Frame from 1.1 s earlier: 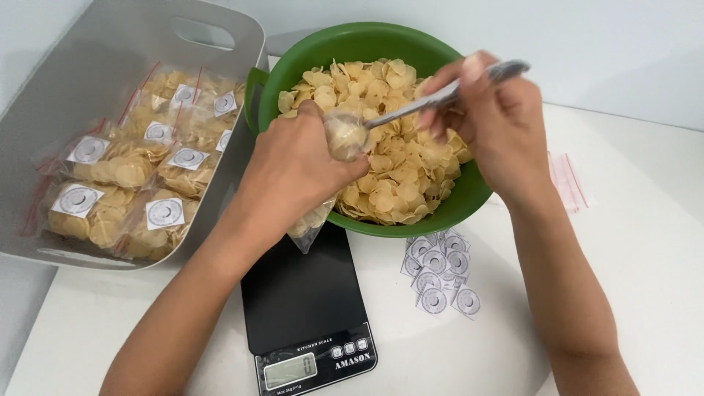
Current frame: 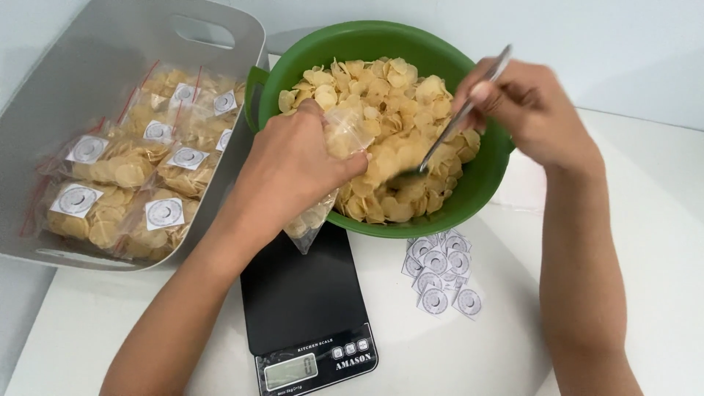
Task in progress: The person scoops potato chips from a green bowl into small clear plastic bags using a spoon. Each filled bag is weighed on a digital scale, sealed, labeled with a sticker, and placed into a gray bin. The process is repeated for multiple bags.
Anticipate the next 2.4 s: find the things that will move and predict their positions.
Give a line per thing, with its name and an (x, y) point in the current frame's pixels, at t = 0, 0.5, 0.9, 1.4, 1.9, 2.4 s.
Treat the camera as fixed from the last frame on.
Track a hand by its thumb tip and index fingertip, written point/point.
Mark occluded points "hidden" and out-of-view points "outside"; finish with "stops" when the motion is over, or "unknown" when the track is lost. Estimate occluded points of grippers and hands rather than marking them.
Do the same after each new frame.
metal spoon: (451, 125) (415, 157) (424, 129) (496, 47) (465, 76) (463, 87)
right hand: (468, 91)/(455, 111) (436, 127)/(422, 140) (447, 104)/(438, 111) (549, 17)/(532, 35) (483, 40)/(472, 79) (486, 48)/(466, 80)

